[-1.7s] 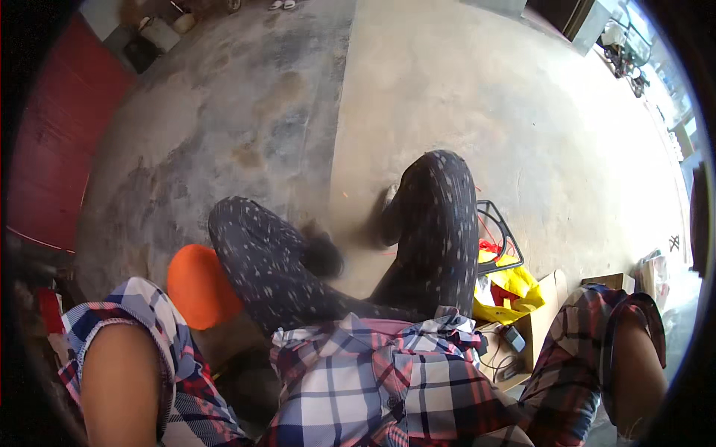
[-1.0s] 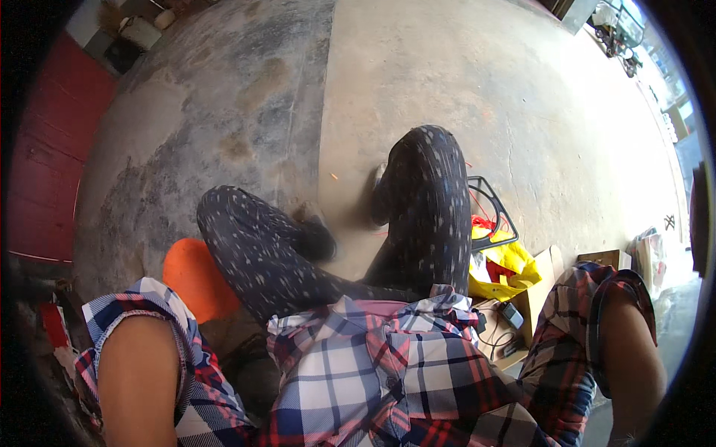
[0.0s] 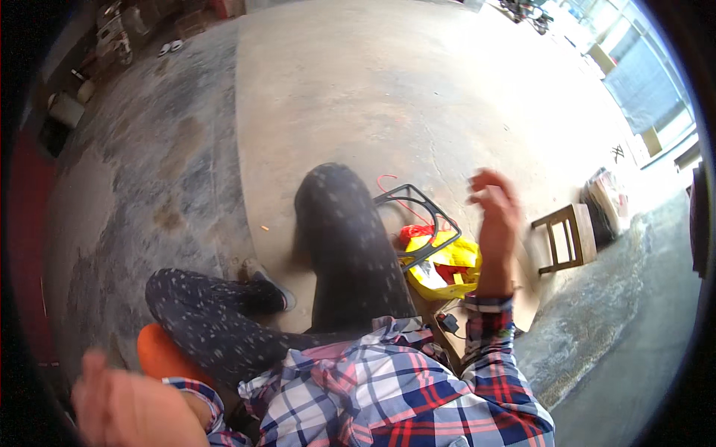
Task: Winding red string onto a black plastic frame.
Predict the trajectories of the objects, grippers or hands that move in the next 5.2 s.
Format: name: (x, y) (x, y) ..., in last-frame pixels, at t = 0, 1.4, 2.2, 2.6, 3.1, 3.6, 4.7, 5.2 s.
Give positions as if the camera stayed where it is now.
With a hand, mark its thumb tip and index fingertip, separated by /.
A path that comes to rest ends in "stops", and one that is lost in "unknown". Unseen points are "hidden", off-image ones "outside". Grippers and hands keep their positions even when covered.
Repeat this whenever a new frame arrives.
black plastic frame: (412, 226) (408, 132) (240, 232) (222, 281) (222, 294) (244, 281) (248, 277) (256, 264)
red string bundle: (417, 234) (428, 171) (253, 287) (263, 319) (260, 323) (246, 301) (253, 289) (274, 300)
left hand: outside/(110, 395) (381, 235)/(385, 203) (227, 329)/(227, 230) (184, 352)/(186, 278) (169, 356)/(176, 303) (193, 323)/(191, 297) (194, 305)/(194, 283) (203, 281)/(211, 290)
right hand: (481, 192)/(473, 175) (449, 191)/(444, 197) (314, 220)/(305, 186) (260, 331)/(237, 303) (278, 327)/(237, 294) (274, 290)/(259, 271) (265, 303)/(243, 282) (280, 274)/(255, 250)

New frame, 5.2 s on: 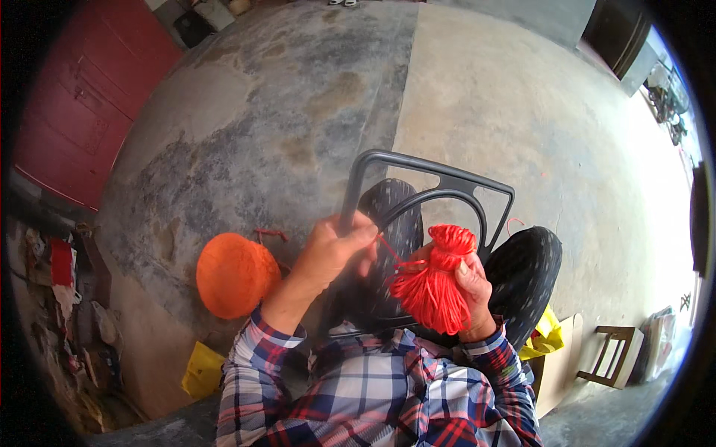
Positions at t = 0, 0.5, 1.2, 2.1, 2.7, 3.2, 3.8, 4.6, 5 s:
black plastic frame: (420, 240) (404, 246) (443, 251) (431, 252) (422, 254) (441, 239) (462, 265) (414, 250) (430, 248)
red string bundle: (436, 282) (483, 242) (386, 245) (477, 308) (483, 271) (429, 249) (434, 244) (497, 282) (431, 272)
left hand: (374, 228)/(371, 240) (360, 239)/(358, 240) (390, 273)/(384, 211) (381, 258)/(384, 240) (380, 251)/(377, 239) (398, 261)/(412, 214) (424, 293)/(431, 221) (367, 241)/(367, 232) (388, 251)/(388, 215)
right hand: (463, 263)/(437, 229) (502, 233)/(490, 211) (453, 235)/(434, 236) (527, 311)/(491, 286) (520, 238)/(494, 241) (433, 242)/(437, 210) (462, 203)/(431, 196) (534, 249)/(507, 254) (445, 260)/(443, 218)

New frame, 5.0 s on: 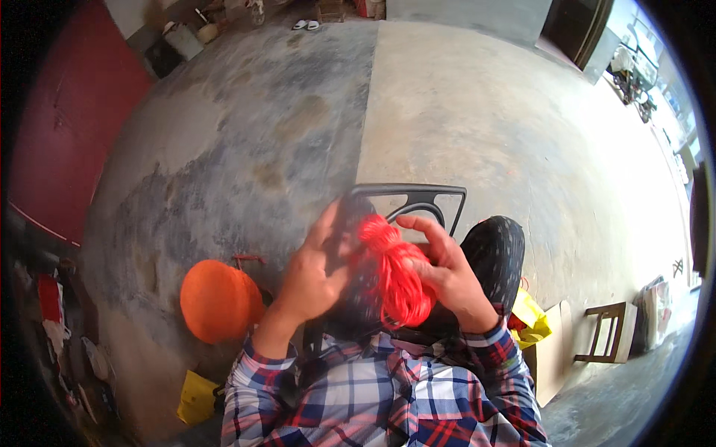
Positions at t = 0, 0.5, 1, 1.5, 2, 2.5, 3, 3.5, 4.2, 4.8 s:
black plastic frame: (394, 251) (411, 259) (410, 259) (410, 261) (406, 258) (392, 262) (379, 259) (376, 256) (379, 257) (417, 255)
red string bundle: (397, 274) (384, 267) (382, 258) (411, 211) (411, 208) (390, 244) (392, 253) (399, 303) (385, 267) (387, 258)
left hand: (355, 259)/(351, 225) (369, 280)/(376, 234) (363, 284)/(366, 246) (380, 286)/(372, 270) (362, 274)/(364, 263) (339, 274)/(338, 270) (328, 271)/(328, 267) (318, 259)/(321, 231) (341, 261)/(337, 233) (369, 297)/(365, 223)
right hand: (408, 261)/(403, 222) (440, 248)/(417, 249) (419, 239)/(394, 232) (436, 226)/(412, 209) (461, 237)/(441, 217) (410, 243)/(400, 247) (394, 252)/(389, 246) (439, 309)/(405, 285) (401, 256)/(399, 224) (427, 233)/(402, 227)

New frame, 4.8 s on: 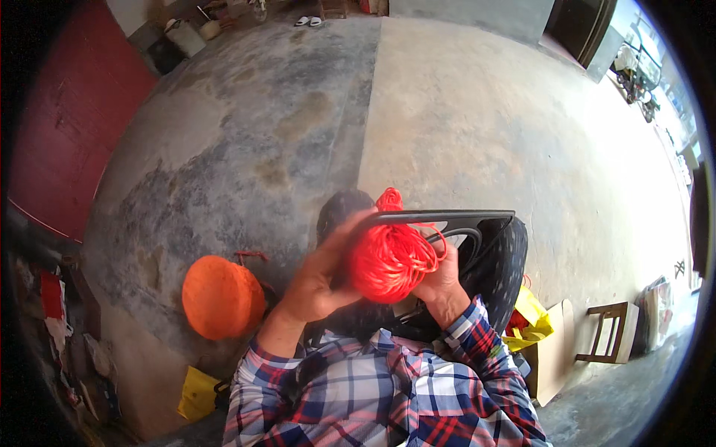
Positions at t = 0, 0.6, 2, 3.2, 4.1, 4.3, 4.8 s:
black plastic frame: (420, 251) (397, 256) (431, 260) (398, 250) (416, 256) (405, 257) (396, 254)
red string bundle: (389, 255) (427, 281) (401, 266) (403, 273) (400, 244) (428, 289) (469, 247)
left hand: (371, 293)/(367, 219) (349, 265)/(352, 248) (380, 299)/(385, 224) (355, 265)/(361, 246) (367, 280)/(368, 253) (360, 268)/(365, 254) (355, 261)/(360, 242)
right hand: (429, 230)/(404, 224) (459, 257)/(428, 241) (409, 236)/(388, 233) (411, 264)/(407, 219) (430, 230)/(415, 221) (470, 305)/(442, 274) (511, 222)/(488, 220)

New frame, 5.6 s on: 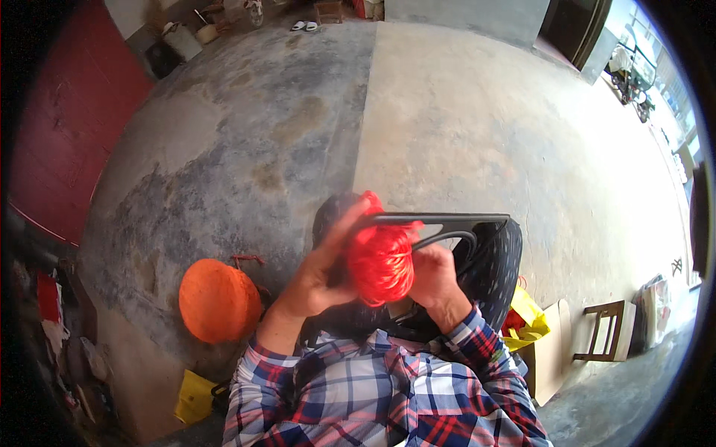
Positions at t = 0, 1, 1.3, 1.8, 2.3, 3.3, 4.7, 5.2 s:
black plastic frame: (416, 251) (378, 257) (378, 261) (396, 254) (405, 252) (350, 254) (385, 253) (355, 252)
red string bundle: (380, 255) (462, 304) (413, 268) (389, 281) (402, 274) (460, 274) (399, 251) (457, 318)
left hand: (366, 291)/(369, 208) (321, 258)/(329, 232) (294, 256)/(336, 245) (348, 263)/(367, 254) (354, 265)/(376, 254) (307, 253)/(310, 236) (309, 253)/(352, 257) (306, 252)/(313, 222)
right hand: (420, 236)/(395, 236) (490, 266)/(446, 284) (437, 258)/(417, 237) (430, 248)/(416, 253) (392, 233)/(368, 234) (500, 238)/(463, 254) (438, 236)/(417, 226) (518, 271)/(463, 288)

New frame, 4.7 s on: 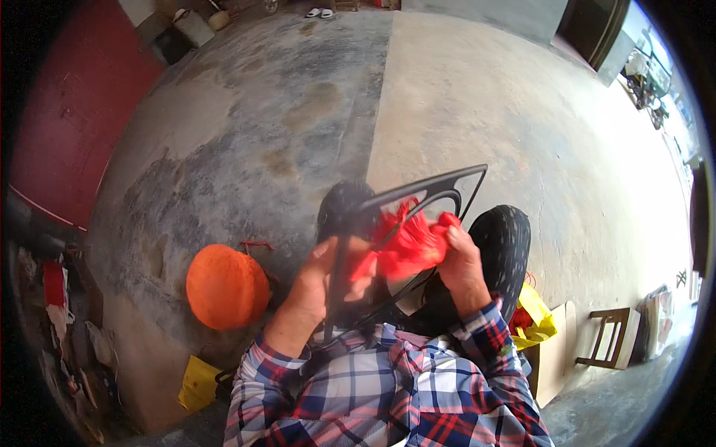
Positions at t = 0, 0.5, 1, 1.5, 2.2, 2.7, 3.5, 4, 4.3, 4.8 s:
black plastic frame: (401, 246) (369, 243) (384, 241) (417, 236) (388, 240) (375, 237) (425, 258) (389, 244) (373, 241) (393, 235)
red string bundle: (413, 244) (472, 317) (422, 263) (393, 279) (476, 262) (433, 252) (405, 282) (484, 289) (470, 267) (383, 254)
left hand: (321, 243)/(365, 248) (318, 241)/(326, 210) (326, 232)/(348, 230) (370, 250)/(400, 237) (331, 235)/(352, 232) (335, 233)/(346, 229) (372, 233)/(404, 240) (337, 244)/(348, 234) (323, 244)/(327, 220) (358, 237)/(378, 223)
right hand: (454, 231)/(433, 218) (536, 272)/(480, 286) (441, 259)/(431, 222) (441, 245)/(408, 230) (532, 232)/(494, 226) (452, 239)/(436, 214) (425, 241)/(379, 215) (523, 236)/(486, 241) (497, 219)/(472, 225) (384, 237)/(390, 215)

